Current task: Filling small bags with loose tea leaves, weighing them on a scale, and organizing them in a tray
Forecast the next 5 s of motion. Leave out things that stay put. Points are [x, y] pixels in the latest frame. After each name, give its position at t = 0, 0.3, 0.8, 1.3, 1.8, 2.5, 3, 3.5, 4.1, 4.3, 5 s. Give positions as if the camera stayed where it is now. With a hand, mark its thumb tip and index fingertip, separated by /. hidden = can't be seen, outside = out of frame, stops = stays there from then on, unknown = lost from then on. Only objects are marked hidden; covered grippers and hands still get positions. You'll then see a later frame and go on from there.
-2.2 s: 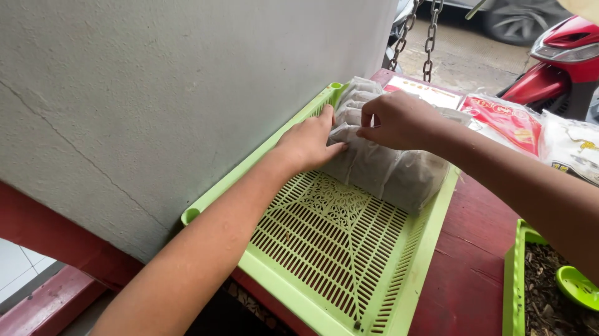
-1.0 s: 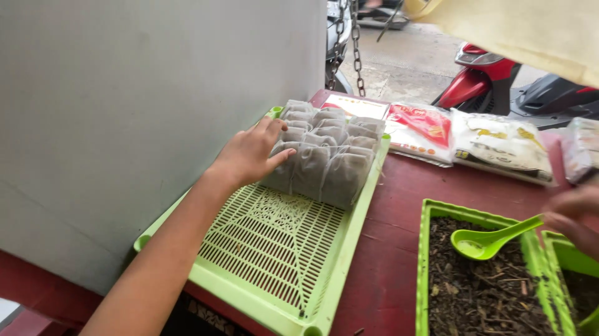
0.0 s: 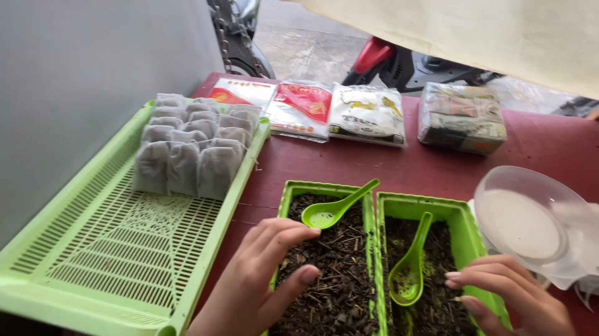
green plastic spoon: [411, 266] [411, 266] [411, 266] [411, 266] [411, 266] [411, 266] [411, 266] [411, 266] [435, 237] [424, 229] [436, 277]
left hand: [314, 268]/[317, 234] [341, 225]/[343, 203] [377, 207]/[383, 189] [379, 216]/[377, 192] [370, 211]/[374, 191] [360, 202]/[355, 186] [353, 195]/[347, 186] [354, 194]/[350, 182] [353, 195]/[348, 181] stops
right hand: [462, 299]/[455, 277] [456, 298]/[449, 279] [519, 280]/[504, 267] [591, 246]/[568, 238] outside [585, 216]/[581, 228] [556, 225]/[551, 225] [420, 233]/[429, 207] [462, 214]/[460, 205] [448, 221]/[445, 214] [463, 235]/[448, 233]

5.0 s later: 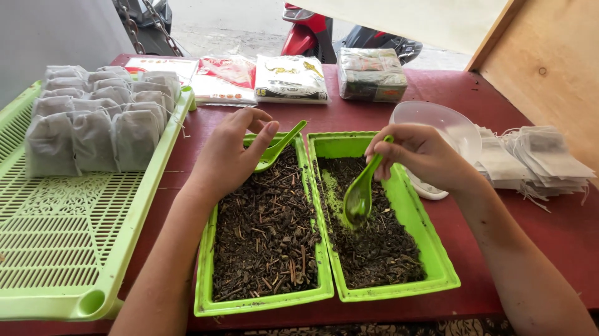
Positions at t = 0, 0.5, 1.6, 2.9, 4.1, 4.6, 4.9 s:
green plastic spoon: [362, 189] [347, 142] [366, 226] stops
green plastic spoon: [276, 149] [276, 149] [276, 149] [275, 150] [281, 158] [284, 164] [285, 169]
left hand: [277, 128]/[270, 121] [270, 119]/[262, 117] [268, 121]/[263, 123] [259, 117]/[258, 121] [246, 110]/[254, 117] stops
right hand: [378, 146]/[366, 149] [379, 128]/[369, 123] [375, 190]/[367, 196] [301, 144]/[306, 133] [312, 167]/[319, 159] [318, 168]/[324, 161] [317, 168]/[322, 162]

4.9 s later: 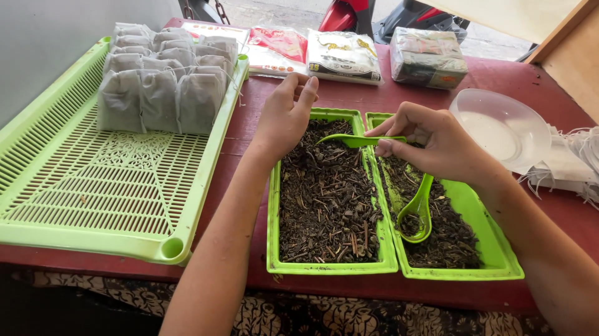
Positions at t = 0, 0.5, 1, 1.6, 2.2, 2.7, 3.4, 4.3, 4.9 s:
green plastic spoon: [354, 141] [355, 144] [359, 148] [362, 155] [358, 147] [359, 145] [363, 153] [355, 140] [352, 114]
left hand: [317, 79]/[318, 88] [313, 79]/[317, 86] [313, 82]/[315, 91] [315, 82]/[316, 91] [316, 84]/[316, 92] [328, 89]/[323, 98] [336, 92]/[331, 99] [337, 94]/[332, 102] [326, 82]/[327, 98]
right hand: [382, 144]/[388, 138] [380, 144]/[385, 140] [382, 151]/[390, 146] [378, 152]/[396, 149] [381, 142]/[387, 137] [383, 134]/[365, 133] [383, 132]/[369, 144] [401, 119]/[380, 122] [394, 128]/[374, 117]

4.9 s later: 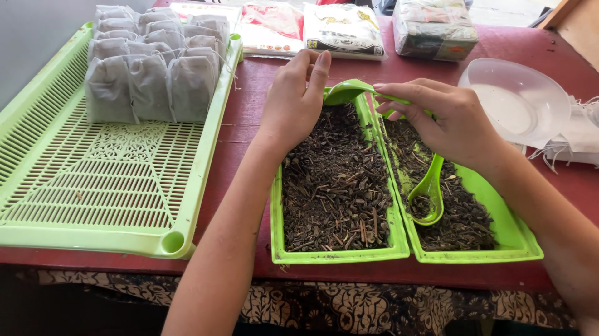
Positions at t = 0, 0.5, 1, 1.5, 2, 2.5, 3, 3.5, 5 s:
green plastic spoon: [357, 90] [351, 105] [352, 129] [351, 122] [361, 124] [371, 166] [357, 131] [360, 100] [361, 134]
right hand: [402, 104]/[380, 93] [393, 110]/[373, 104] [393, 110]/[370, 114] [400, 104]/[375, 105] [423, 95]/[398, 99] [408, 143]/[398, 137] [393, 119]/[384, 112] [400, 100]/[395, 86] [393, 117]/[374, 124]

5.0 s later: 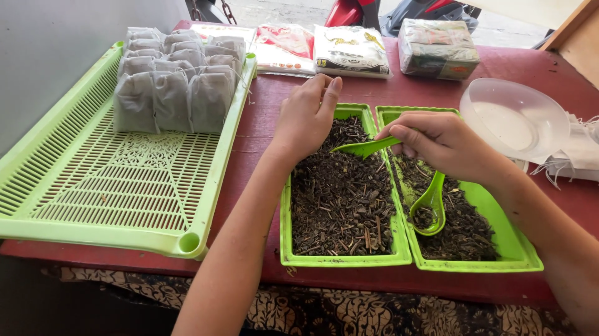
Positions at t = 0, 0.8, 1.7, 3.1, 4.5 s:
empty white drawstring tea bag: hidden hidden outside outside [456, 155]
left hand: [340, 81]/[336, 99] [341, 82]/[338, 98] [343, 83]/[342, 94] outside [474, 119]/[466, 117]
right hand: [395, 132]/[378, 139] [417, 149]/[407, 120] [574, 178]/[576, 159] outside [486, 137]/[491, 124]

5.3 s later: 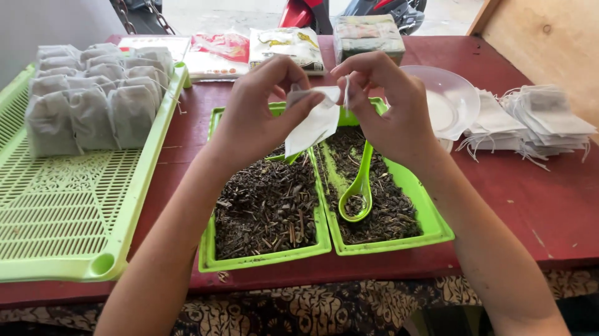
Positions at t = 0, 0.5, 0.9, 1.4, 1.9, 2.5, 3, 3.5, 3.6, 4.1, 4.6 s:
green plastic spoon: [360, 187] [360, 187] [360, 187] [360, 187] [360, 187] [360, 187] [360, 187] [356, 187] [358, 190] [378, 123] [400, 166]
empty white drawstring tea bag: [313, 119] [304, 130] [309, 121] [302, 124] [308, 123] [300, 104] [303, 84] [298, 89] stops
left hand: [323, 99]/[306, 94] [320, 109]/[296, 103] [321, 108]/[309, 82] [311, 99]/[299, 96] [312, 101]/[307, 95] [311, 98]/[310, 83] [295, 77]/[294, 76] [292, 80]/[289, 78] [294, 79]/[291, 77] [290, 83]/[289, 82] [292, 83]/[288, 82]
right hand: [351, 84]/[338, 78] [324, 118]/[323, 106] [319, 109]/[325, 103] [316, 111]/[319, 91] [328, 101]/[324, 93] [318, 111]/[313, 105] [369, 89]/[380, 87] [356, 169]/[358, 155] [361, 168]/[363, 156] [396, 128]/[384, 113] [421, 176]/[402, 162]

